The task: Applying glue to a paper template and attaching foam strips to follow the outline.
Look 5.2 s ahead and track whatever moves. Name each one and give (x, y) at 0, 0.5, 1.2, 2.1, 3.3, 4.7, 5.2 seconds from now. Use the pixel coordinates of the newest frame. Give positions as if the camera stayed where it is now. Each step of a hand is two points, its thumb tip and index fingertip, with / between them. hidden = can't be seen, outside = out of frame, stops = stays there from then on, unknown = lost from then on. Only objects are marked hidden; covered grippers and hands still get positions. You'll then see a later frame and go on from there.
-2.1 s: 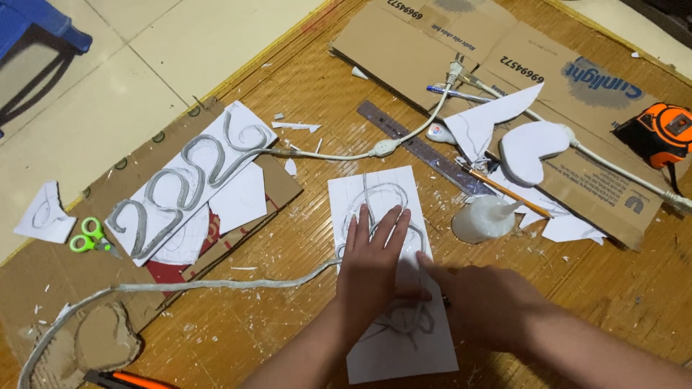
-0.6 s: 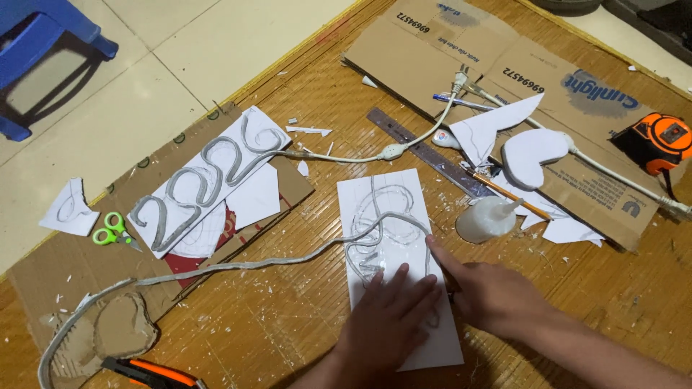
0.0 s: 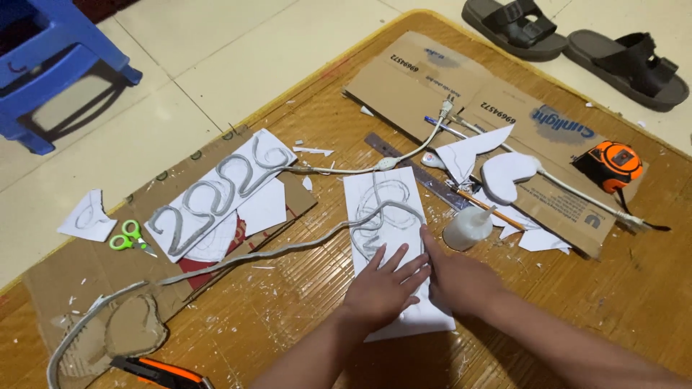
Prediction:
long gray foam strip: (318, 241) (318, 234) (322, 234) (325, 231) (316, 223) (314, 261) (316, 259)
left hand: (415, 302)/(424, 267) (415, 296)/(419, 253) (420, 289)/(422, 255) (423, 294)/(425, 249) (395, 275)/(383, 231) (417, 258)/(399, 218) (433, 266)/(403, 214)
right hand: (437, 279)/(427, 227) (440, 276)/(430, 217) (444, 285)/(428, 229) (440, 281)/(429, 227) (465, 245)/(495, 227) (423, 265)/(425, 228) (456, 255)/(500, 220)

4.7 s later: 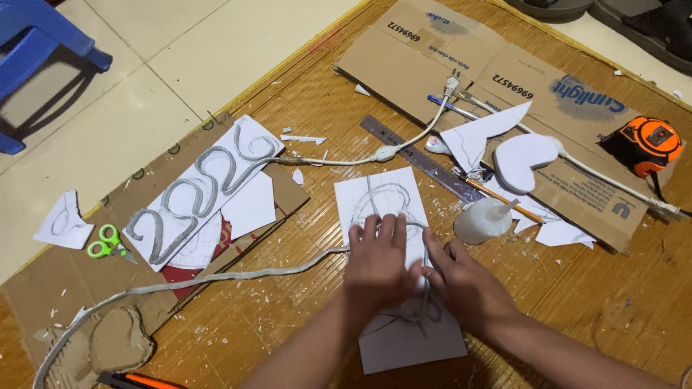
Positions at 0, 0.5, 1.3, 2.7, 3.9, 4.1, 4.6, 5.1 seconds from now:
translucent plastic glue bottle: (482, 220) (482, 220) (488, 247) (441, 231) (510, 237) (500, 225) (490, 218) (490, 218)
left hand: (417, 261)/(398, 217) (435, 271)/(401, 215) (432, 273)/(399, 217) (430, 277)/(399, 214) (443, 274)/(408, 223) (445, 274)/(406, 224) (438, 276)/(406, 226) (434, 274)/(405, 226)
right hand: (424, 270)/(426, 228) (461, 260)/(510, 218) (508, 266)/(480, 242) (445, 250)/(453, 215) (513, 255)/(515, 222) (493, 254)/(515, 209) (496, 249)/(537, 219) (434, 260)/(424, 231)

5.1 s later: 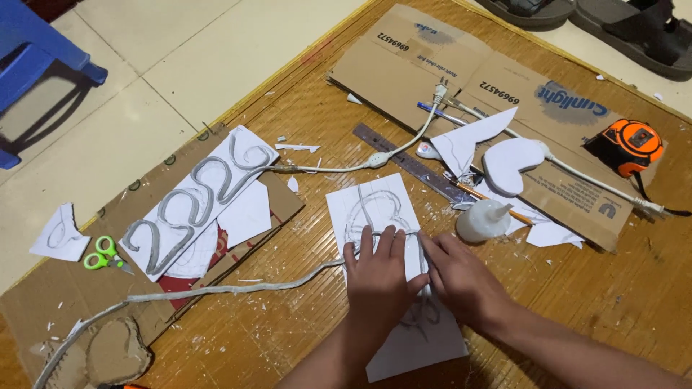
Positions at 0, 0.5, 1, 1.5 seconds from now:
left hand: (429, 278)/(399, 231) (430, 279)/(402, 234) (422, 278)/(404, 226) (412, 275)/(403, 231)
right hand: (428, 263)/(418, 235) (431, 270)/(419, 229) (436, 275)/(421, 238) (429, 253)/(421, 229)

